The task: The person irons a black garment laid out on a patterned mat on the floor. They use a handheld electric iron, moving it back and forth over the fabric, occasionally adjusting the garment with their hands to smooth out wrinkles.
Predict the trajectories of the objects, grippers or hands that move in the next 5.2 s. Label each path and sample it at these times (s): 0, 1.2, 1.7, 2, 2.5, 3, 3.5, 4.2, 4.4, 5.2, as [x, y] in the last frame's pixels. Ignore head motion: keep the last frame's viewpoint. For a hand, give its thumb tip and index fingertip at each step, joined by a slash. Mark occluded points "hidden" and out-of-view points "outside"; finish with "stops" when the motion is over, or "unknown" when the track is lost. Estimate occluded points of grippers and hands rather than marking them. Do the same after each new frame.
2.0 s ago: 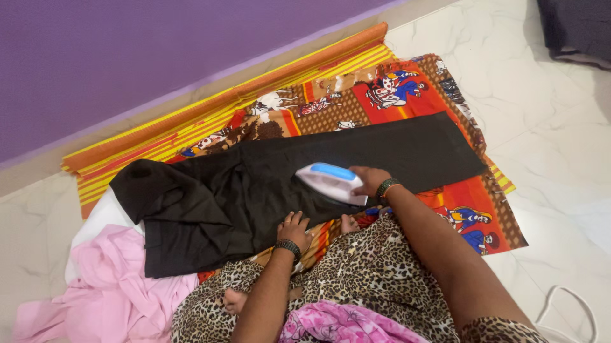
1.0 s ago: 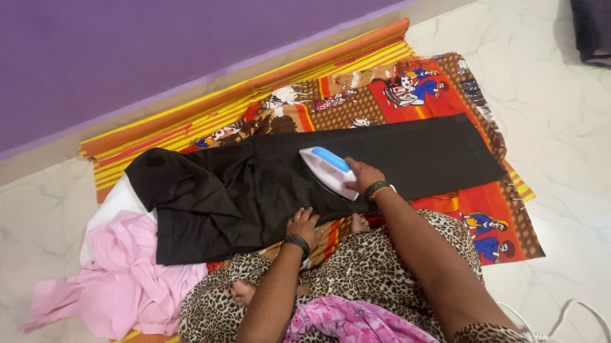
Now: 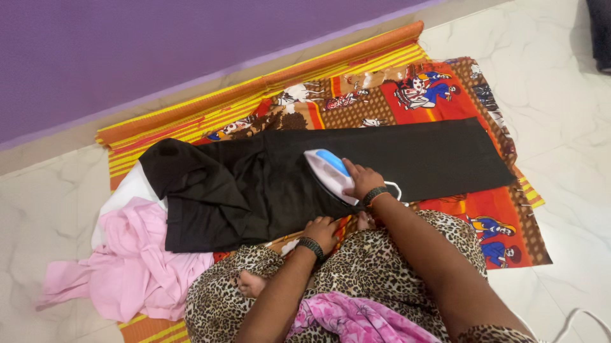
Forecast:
white and blue electric iron: [333, 175] [320, 193] [321, 192] [320, 193] [319, 193] [317, 195] [314, 192] [311, 200] [311, 199] [302, 205]
left hand: [337, 237]/[339, 222] [335, 233]/[336, 225] [345, 238]/[338, 234] [347, 235]/[348, 229] [346, 236]/[343, 234] [331, 247]/[330, 242] [250, 218]/[213, 201] [237, 225]/[244, 211] [199, 171]/[199, 170] [234, 234]/[222, 222]
right hand: [344, 195]/[346, 159] [340, 204]/[333, 176] [341, 204]/[334, 175] [338, 205]/[332, 176] [338, 206]/[333, 177] [336, 207]/[331, 177] [330, 205]/[330, 178] [330, 212]/[324, 185] [329, 213]/[323, 186] [321, 215]/[316, 190]

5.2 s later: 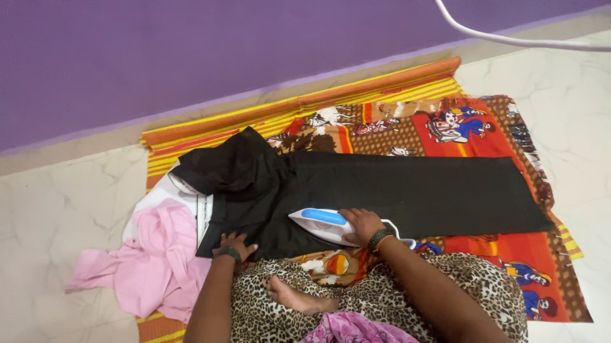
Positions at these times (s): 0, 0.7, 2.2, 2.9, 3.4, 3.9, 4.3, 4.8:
white and blue electric iron: [326, 225] [334, 183] [272, 220] [265, 238] [302, 234] [372, 197] [332, 215] [331, 193]
left hand: [256, 246]/[246, 233] [249, 253]/[234, 240] [248, 250]/[231, 234] [226, 244]/[222, 234] [230, 251]/[216, 235] [236, 251]/[216, 235] [261, 249]/[252, 228] [266, 258]/[260, 236]
right hand: [344, 237]/[341, 211] [334, 199]/[352, 179] [284, 233]/[288, 207] [286, 246]/[276, 220] [326, 244]/[316, 218] [370, 213]/[391, 200] [344, 233]/[352, 209] [333, 209]/[350, 189]

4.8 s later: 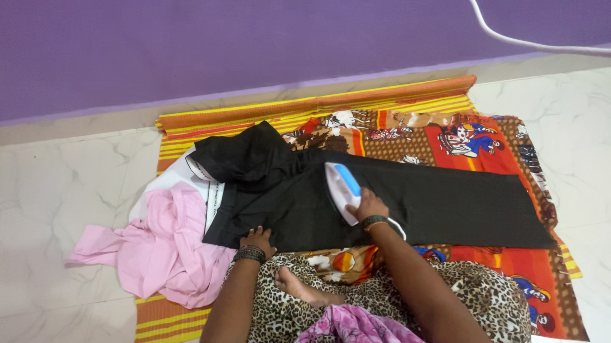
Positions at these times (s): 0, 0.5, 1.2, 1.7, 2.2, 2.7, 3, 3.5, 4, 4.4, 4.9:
white and blue electric iron: [345, 191] [394, 192] [438, 198] [385, 209] [430, 203] [492, 201] [487, 200] [530, 211] [514, 205] [534, 216] [479, 201]
right hand: [346, 207]/[363, 190] [397, 208]/[414, 192] [435, 214]/[458, 203] [399, 226]/[401, 203] [443, 223]/[452, 203] [481, 210]/[510, 209] [483, 217]/[504, 205] [515, 218]/[543, 220] [506, 216]/[530, 212] [518, 223]/[554, 225] [472, 212]/[494, 207]

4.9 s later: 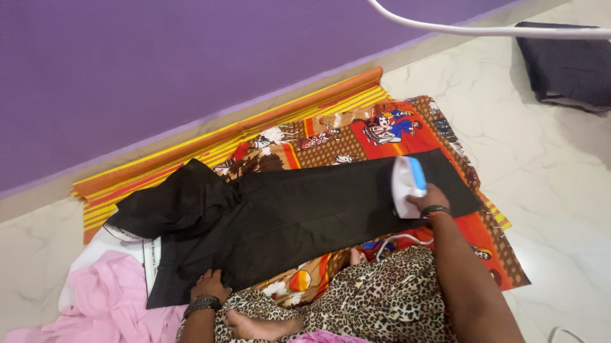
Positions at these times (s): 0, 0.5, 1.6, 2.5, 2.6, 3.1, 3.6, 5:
white and blue electric iron: [409, 186] [342, 210] [358, 191] [360, 192] [362, 192] [364, 196] [360, 199] [339, 207]
left hand: [229, 290]/[218, 270] [229, 291]/[217, 270] [228, 290]/[217, 270] [229, 291]/[218, 272] [229, 291]/[218, 272] [231, 285]/[220, 268] [295, 232]/[284, 213] [323, 259]/[314, 239]
right hand: [405, 197]/[423, 188] [355, 224]/[354, 200] [365, 208]/[369, 173] [362, 202]/[361, 171] [365, 201]/[364, 171] [375, 202]/[370, 172] [370, 203]/[367, 174] [349, 219]/[345, 187]

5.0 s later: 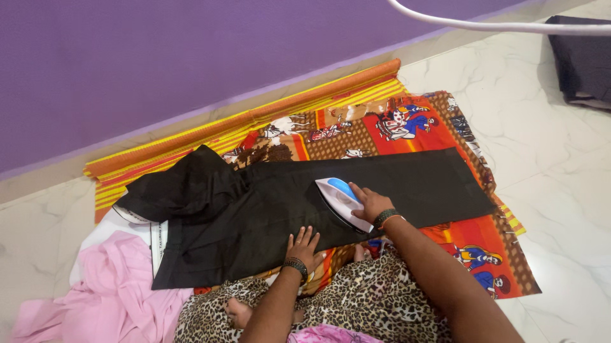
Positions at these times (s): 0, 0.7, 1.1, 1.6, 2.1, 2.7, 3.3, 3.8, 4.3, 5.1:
white and blue electric iron: [344, 202] [343, 201] [335, 198] [325, 206] [324, 211] [322, 208] [332, 197] [334, 196] [334, 195] [341, 192]
right hand: [353, 215]/[351, 182] [352, 211]/[354, 182] [350, 204]/[349, 182] [341, 211]/[336, 190] [341, 212]/[333, 193] [337, 213]/[335, 193] [342, 204]/[346, 184] [349, 203]/[346, 179] [347, 203]/[348, 179] [349, 212]/[344, 179]

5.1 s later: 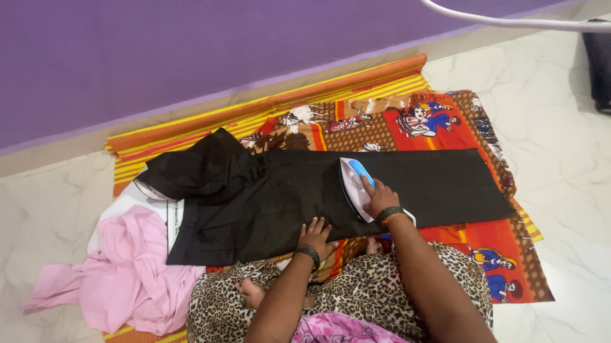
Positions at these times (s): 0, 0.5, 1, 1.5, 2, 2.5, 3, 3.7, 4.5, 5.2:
white and blue electric iron: [358, 187] [359, 186] [365, 182] [371, 187] [389, 195] [388, 191] [387, 197] [392, 187] [396, 186] [403, 185]
right hand: [364, 207]/[362, 174] [365, 206]/[364, 172] [366, 200]/[373, 170] [375, 205]/[380, 170] [398, 216]/[399, 176] [396, 212]/[399, 173] [395, 218]/[400, 181] [395, 203]/[406, 171] [401, 202]/[412, 172] [407, 201]/[419, 172]

